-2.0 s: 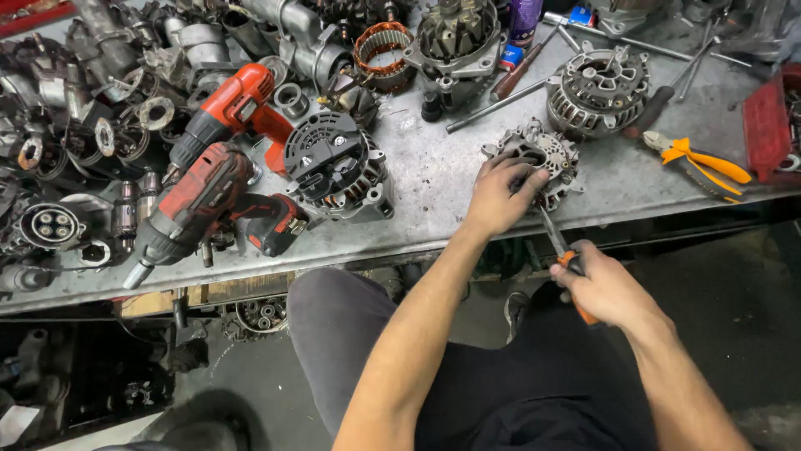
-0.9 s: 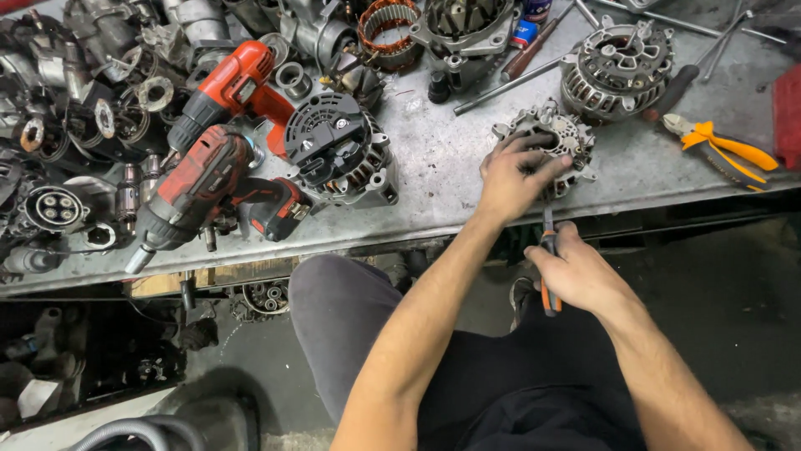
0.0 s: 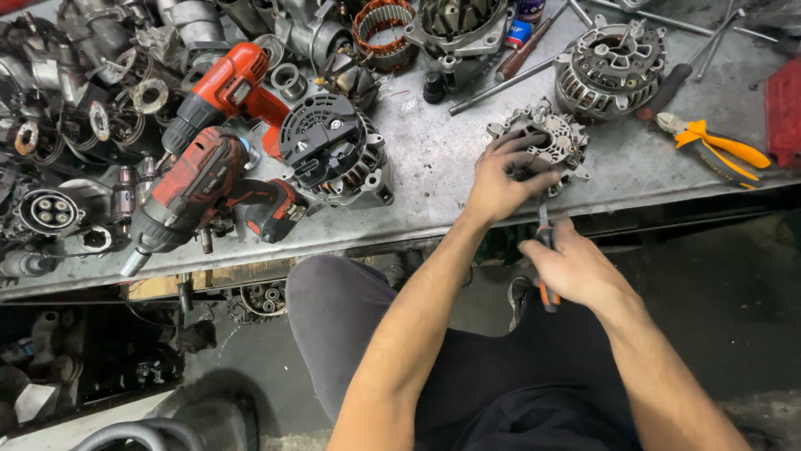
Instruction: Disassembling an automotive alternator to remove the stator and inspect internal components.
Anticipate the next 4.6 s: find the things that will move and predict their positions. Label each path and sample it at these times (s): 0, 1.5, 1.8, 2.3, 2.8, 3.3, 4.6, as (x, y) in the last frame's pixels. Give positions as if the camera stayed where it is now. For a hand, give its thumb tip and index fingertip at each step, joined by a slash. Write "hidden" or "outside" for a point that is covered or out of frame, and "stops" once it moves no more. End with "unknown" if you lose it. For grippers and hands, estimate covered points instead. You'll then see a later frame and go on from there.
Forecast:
silver alternator housing with rectifier: (541, 147) (508, 167) (484, 171) (486, 158) (478, 163) (480, 167) (472, 155)
needle-nose pliers with orange-black handles: (544, 238) (594, 179) stops
side cutters with yellow-black handles: (701, 138) (712, 167) (672, 220) (570, 196) (535, 178) (558, 173) (519, 188)
left hand: (554, 182)/(547, 168) (536, 210)/(480, 123) (445, 189)/(426, 119) (486, 166)/(478, 131) (493, 157)/(491, 140) (474, 97)/(462, 89) (471, 187)/(443, 150)
right hand: (526, 247)/(548, 239) (702, 196)/(749, 167) (681, 225)/(679, 217) (584, 204)/(601, 185) (574, 187)/(572, 169) (566, 183)/(590, 156) (553, 188)/(547, 162)

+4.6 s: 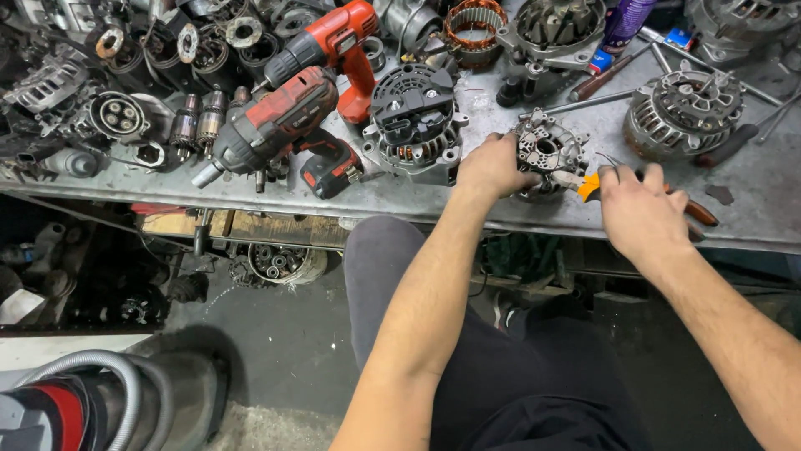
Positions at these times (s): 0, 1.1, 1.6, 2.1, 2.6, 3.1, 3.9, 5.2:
silver alternator housing with rectifier: (547, 154) (545, 154) (549, 155) (575, 167) (576, 163) (571, 164) (582, 160) (593, 154)
side cutters with yellow-black handles: (596, 187) (594, 178) (592, 184) (639, 206) (614, 199) (647, 185) (627, 188) (633, 195)
left hand: (534, 186)/(512, 148) (542, 179)/(510, 138) (546, 176)/(512, 133) (568, 175)/(540, 167) (560, 184)/(541, 162) (549, 211)/(529, 129) (588, 213)/(541, 162) (565, 206)/(578, 137)
right hand: (614, 201)/(611, 178) (614, 196)/(616, 178) (594, 197)/(615, 185) (649, 224)/(657, 209) (623, 219)/(637, 203) (639, 207)/(669, 197) (648, 206)/(650, 196) (653, 207)/(649, 189)

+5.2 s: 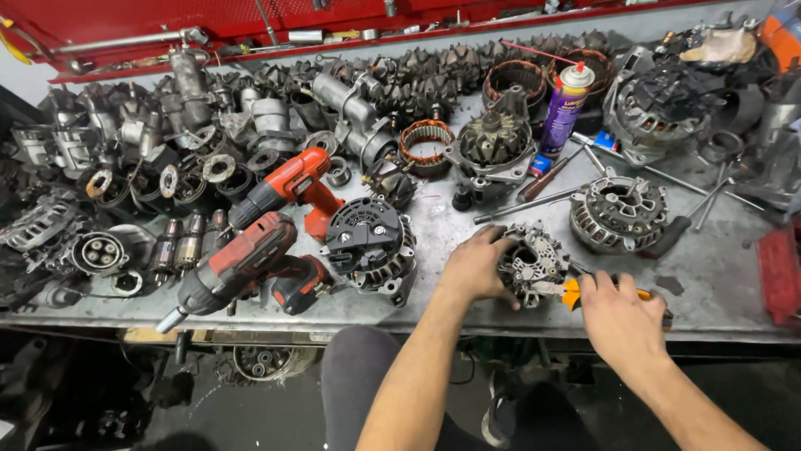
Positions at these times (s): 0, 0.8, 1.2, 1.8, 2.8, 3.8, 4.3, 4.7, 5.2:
silver alternator housing with rectifier: (528, 262) (526, 263) (528, 254) (531, 259) (532, 261) (530, 266) (533, 272) (533, 270) (535, 278)
side cutters with yellow-black handles: (577, 293) (569, 293) (610, 283) (586, 293) (627, 303) (606, 323) (584, 358) (593, 327) (615, 332)
left hand: (513, 310)/(516, 239) (513, 312)/(510, 240) (537, 299)/(503, 250) (549, 272)/(533, 257) (534, 296)/(495, 221) (534, 308)/(519, 249) (535, 326)/(516, 255) (535, 319)/(512, 259) (561, 330)/(517, 271)
right hand: (597, 306)/(592, 287) (587, 304)/(588, 292) (613, 305)/(629, 286) (607, 308)/(609, 298) (609, 315)/(634, 299) (590, 333)/(609, 315) (567, 368)/(570, 370) (603, 353)/(610, 329) (626, 353)/(637, 330)

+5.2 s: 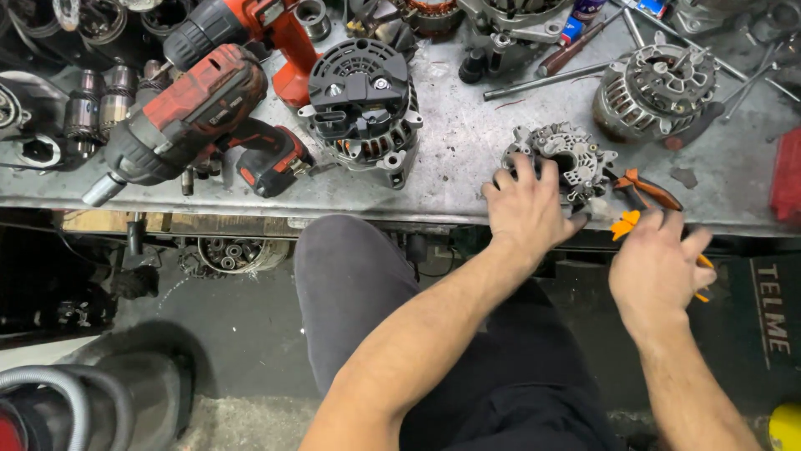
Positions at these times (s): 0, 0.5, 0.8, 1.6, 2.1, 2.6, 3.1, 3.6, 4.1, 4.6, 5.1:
silver alternator housing with rectifier: (561, 167) (560, 163) (559, 164) (567, 173) (563, 168) (559, 167) (534, 163) (526, 154) stops
side cutters with yellow-black handles: (631, 227) (627, 216) (622, 215) (661, 221) (630, 207) (622, 204) (652, 195) (599, 179) (601, 184) (594, 181) (612, 173)
left hand: (580, 223)/(540, 159) (581, 223)/(540, 168) (580, 222)/(540, 166) (556, 228)/(541, 164) (547, 224)/(537, 163) (546, 225)/(536, 160) (501, 173)/(514, 153) (493, 165)/(504, 141) (493, 167)/(503, 139) (493, 168)/(504, 134) (542, 209)/(506, 132)
right hand: (638, 247)/(654, 225) (636, 230)/(650, 227) (638, 224)/(646, 228) (662, 247)/(686, 224) (642, 229)/(650, 203) (623, 224)/(644, 202) (656, 217)/(673, 191) (616, 195)/(617, 172) (616, 194)/(613, 160) (614, 196)/(614, 177) (616, 194)/(632, 171)

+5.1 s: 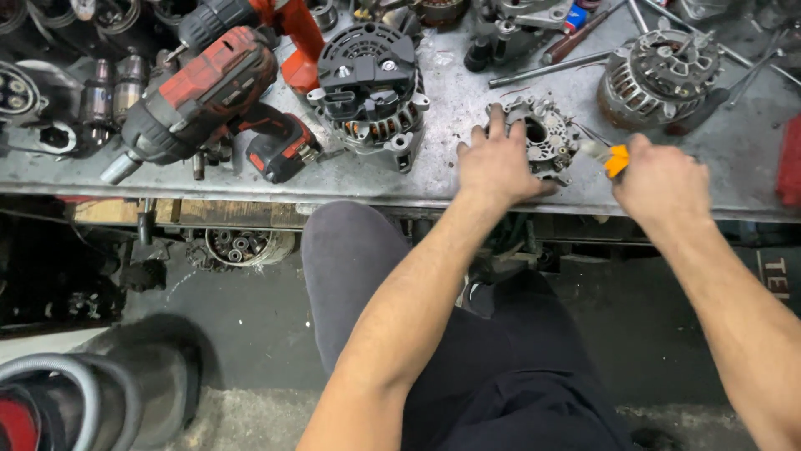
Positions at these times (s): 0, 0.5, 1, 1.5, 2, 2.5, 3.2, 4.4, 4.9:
side cutters with yellow-black handles: (619, 162) (616, 170) (604, 165) (631, 160) (604, 165) (608, 163) (599, 160) (610, 158) (616, 157)
left hand: (550, 195)/(515, 119) (529, 191)/(522, 118) (529, 189)/(522, 114) (490, 149)/(530, 121) stops
right hand: (624, 183)/(640, 160) (625, 193)/(631, 166) (609, 186)/(623, 163) (613, 171)/(641, 153) (615, 189)/(619, 155) (625, 176)/(624, 157) (601, 181)/(617, 156) (625, 171)/(624, 140) (635, 164)/(637, 155)

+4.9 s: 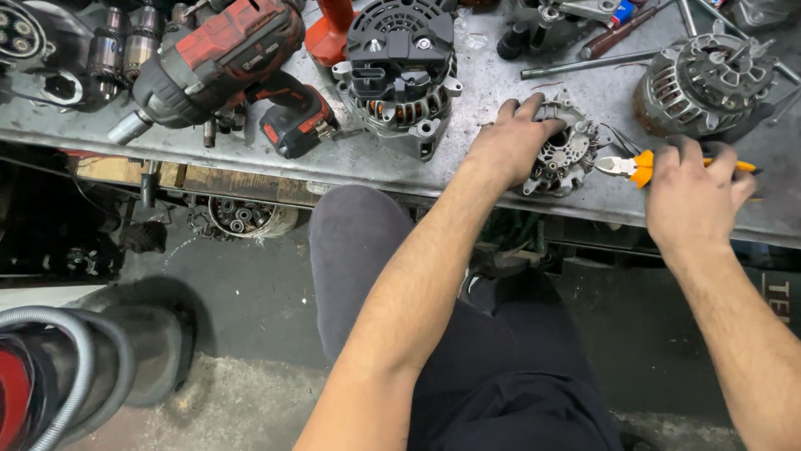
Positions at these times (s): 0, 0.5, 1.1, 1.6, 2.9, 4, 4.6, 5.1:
side cutters with yellow-black handles: (648, 168) (640, 177) (625, 164) (621, 164) (643, 156) (649, 144) (649, 137) (652, 122)
left hand: (514, 152)/(562, 125) (508, 152)/(563, 138) (502, 154)/(557, 138) (499, 157)/(558, 140) (570, 173)/(571, 120) (552, 182)/(572, 131) stops
right hand: (668, 177)/(672, 168) (634, 194)/(644, 160) (639, 182)/(623, 147) (635, 181)/(618, 146) (650, 184)/(656, 175) (609, 140)/(630, 148) (605, 132)/(619, 141) (606, 114)/(617, 119)

